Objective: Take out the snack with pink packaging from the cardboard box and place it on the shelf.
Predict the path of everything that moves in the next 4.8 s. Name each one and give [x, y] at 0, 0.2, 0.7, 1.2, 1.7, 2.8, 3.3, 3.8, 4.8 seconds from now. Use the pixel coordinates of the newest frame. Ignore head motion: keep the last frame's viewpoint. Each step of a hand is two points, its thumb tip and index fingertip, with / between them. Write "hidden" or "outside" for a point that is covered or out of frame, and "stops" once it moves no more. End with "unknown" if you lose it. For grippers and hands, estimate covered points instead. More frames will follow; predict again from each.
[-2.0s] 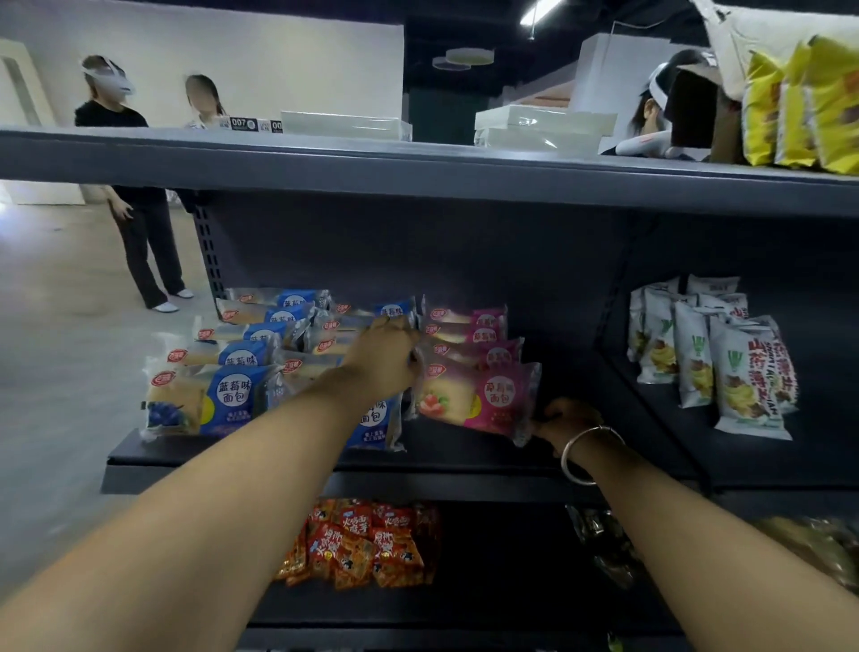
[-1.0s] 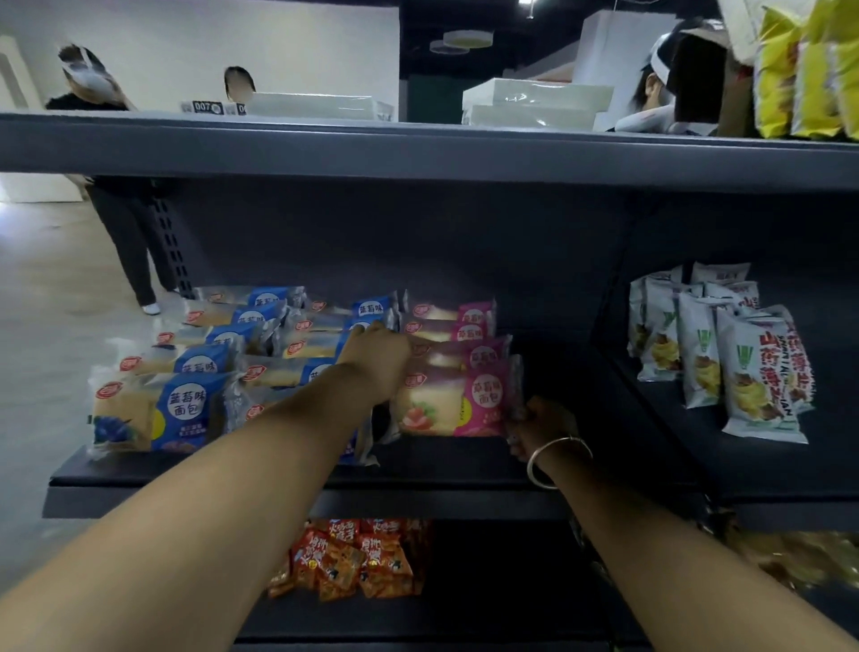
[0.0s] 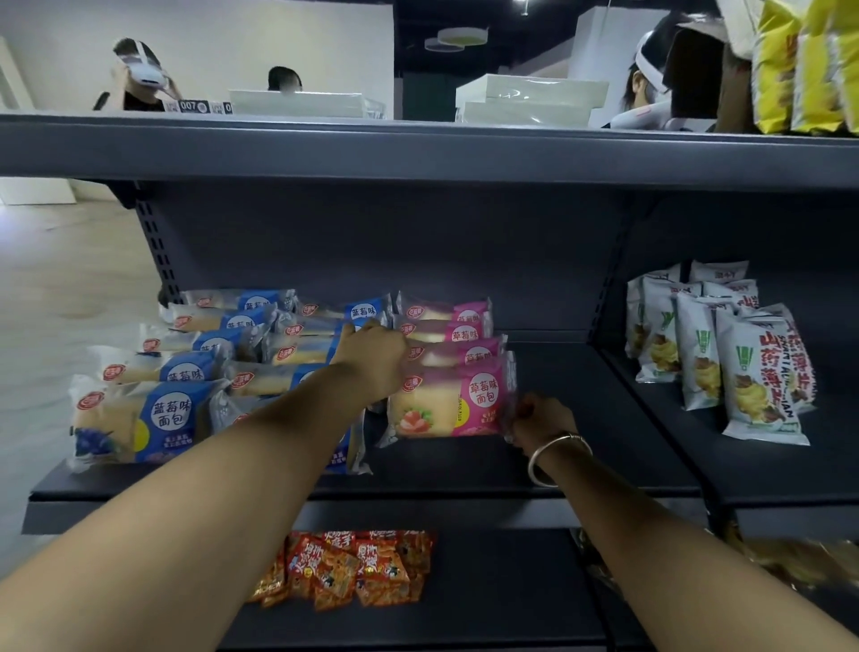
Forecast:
pink strawberry bread pack: [448, 403] [447, 406] [448, 409] [459, 387] stops
left hand: [385, 362]/[396, 358] [386, 363]/[396, 361] [387, 369]/[401, 357] [384, 420]/[418, 366] outside/[292, 597] outside unknown
right hand: [514, 411]/[511, 424] [510, 411]/[509, 418] [519, 411]/[523, 425] [536, 485]/[541, 437] outside/[478, 639] outside outside outside outside

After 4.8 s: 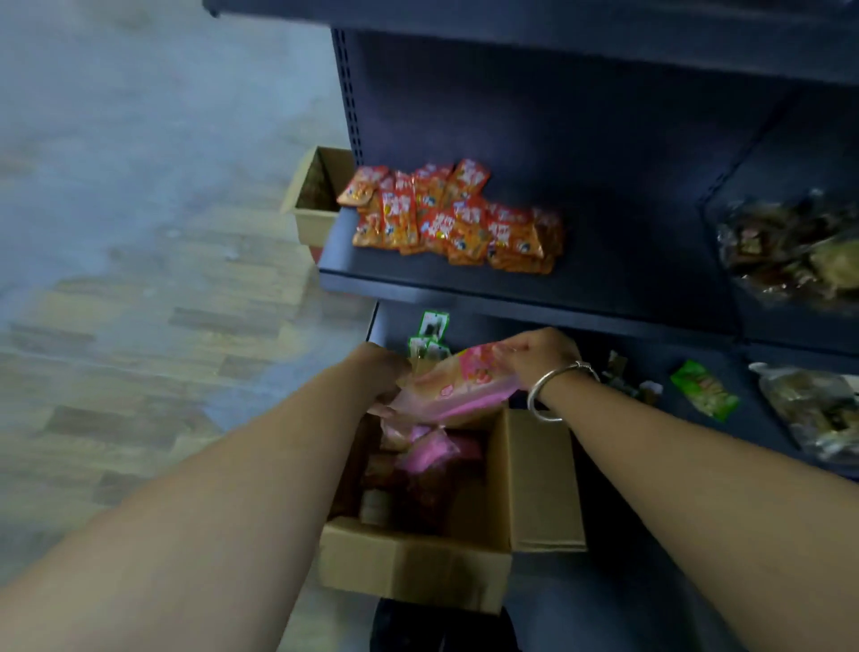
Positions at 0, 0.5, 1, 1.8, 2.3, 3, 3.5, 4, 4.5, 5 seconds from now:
pink strawberry bread pack: [454, 386] [534, 173] outside outside outside outside outside outside outside outside
left hand: [405, 372]/[404, 378] [443, 194]/[465, 183] outside outside outside outside outside outside outside outside
right hand: [492, 342]/[494, 344] [601, 149]/[590, 136] [718, 10]/outside [841, 67]/[819, 39] outside outside outside outside outside outside

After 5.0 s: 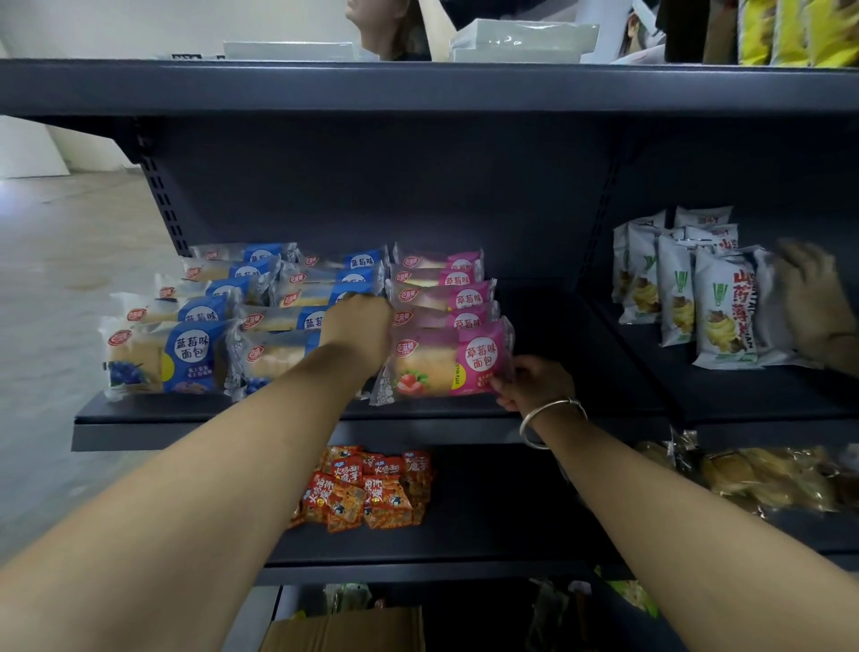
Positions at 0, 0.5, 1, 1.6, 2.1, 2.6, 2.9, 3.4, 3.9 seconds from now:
left hand: [362, 324]/[380, 315] [371, 309]/[382, 308] [370, 306]/[378, 308] [369, 320]/[379, 313] [375, 328]/[388, 306] [378, 335]/[391, 313] [381, 338]/[384, 329] [386, 345]/[396, 312] [385, 348]/[397, 312]
right hand: [490, 378]/[495, 373] [485, 362]/[493, 356] [481, 362]/[488, 356] [503, 389]/[496, 383] [497, 400]/[498, 391] [501, 397]/[505, 400] [496, 384]/[498, 385] [509, 380]/[504, 385] [505, 395]/[505, 391]

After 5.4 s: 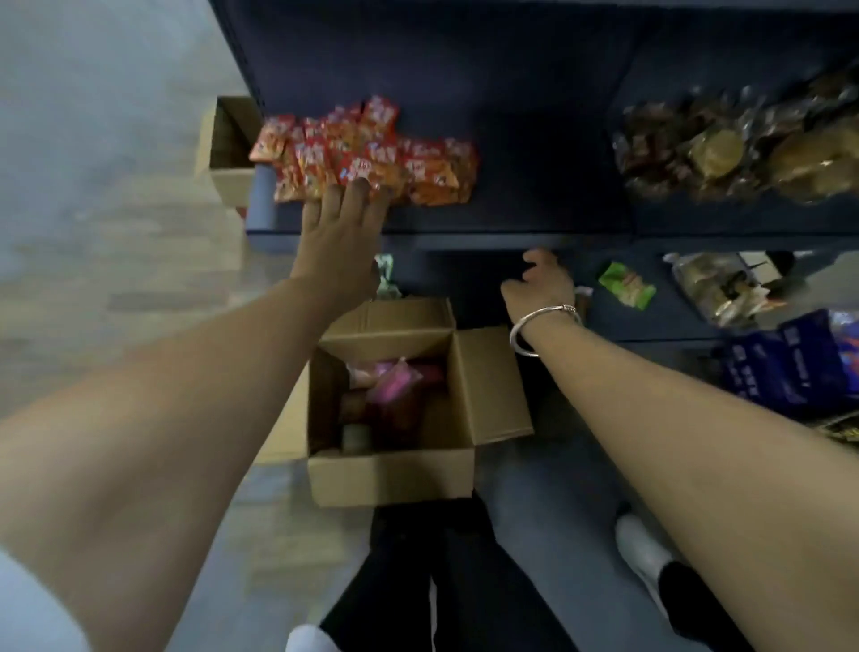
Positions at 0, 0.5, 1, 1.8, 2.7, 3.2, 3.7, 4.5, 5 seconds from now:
pink strawberry bread pack: [393, 383] [393, 383] [393, 383] [394, 387] [384, 333] [391, 239] [404, 25] outside outside
left hand: [366, 259]/[379, 180] [398, 402]/[375, 387] [388, 426]/[377, 399] [392, 404]/[379, 379] [327, 320]/[334, 315] [296, 214]/[306, 217] outside outside outside
right hand: [510, 281]/[522, 255] [436, 414]/[442, 398] [417, 418]/[424, 400] [413, 378]/[403, 364] [422, 320]/[428, 313] [449, 221]/[463, 232] outside/[519, 7] outside outside

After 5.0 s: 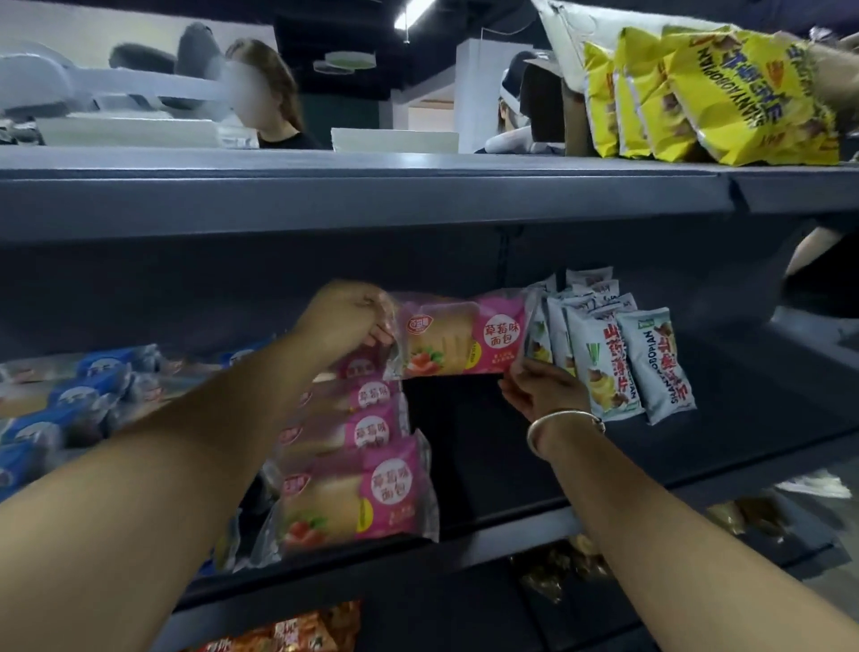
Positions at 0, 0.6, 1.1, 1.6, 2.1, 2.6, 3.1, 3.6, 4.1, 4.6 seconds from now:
pink strawberry bread pack: [460, 335] [454, 341] [442, 351] [442, 349] [445, 349] stops
left hand: [374, 313]/[395, 320] [395, 304]/[390, 303] [374, 317]/[377, 314] [372, 321]/[379, 321] [399, 318]/[388, 299] [419, 359]/[412, 291] [367, 603]/[374, 476] outside outside outside
right hand: [508, 371]/[514, 364] [491, 356]/[501, 345] [469, 370]/[481, 376] [476, 363]/[474, 374] [443, 361]/[472, 352] [444, 384]/[497, 355] [393, 632]/[438, 486] outside outside outside

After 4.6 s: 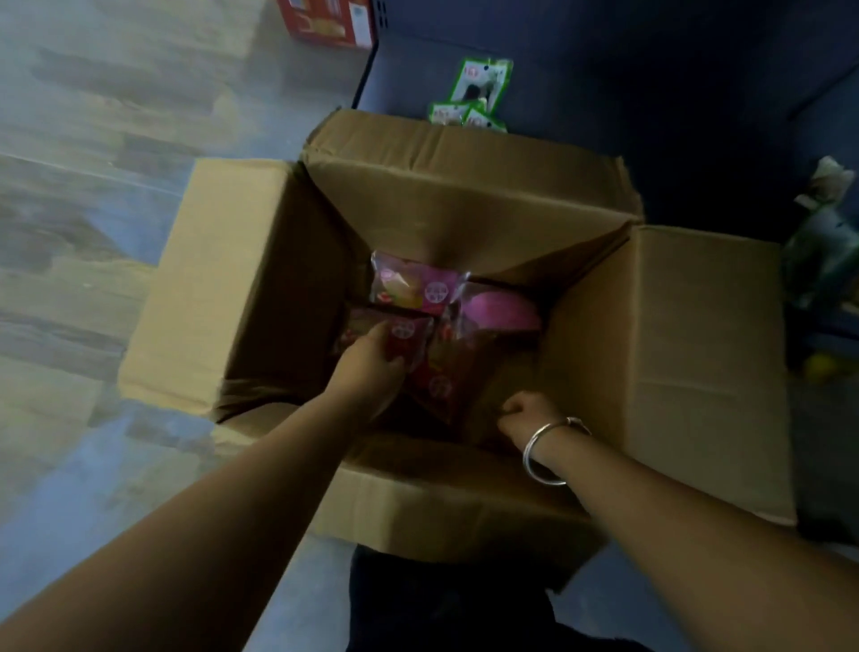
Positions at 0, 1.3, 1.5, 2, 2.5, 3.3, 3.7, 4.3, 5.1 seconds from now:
pink strawberry bread pack: [450, 366] [464, 379] [508, 372] hidden hidden hidden hidden hidden hidden
left hand: [402, 355]/[396, 322] [378, 323]/[390, 322] [389, 318]/[390, 315] unknown
right hand: [500, 420]/[497, 407] [465, 375]/[480, 382] [544, 398]/[531, 376] unknown

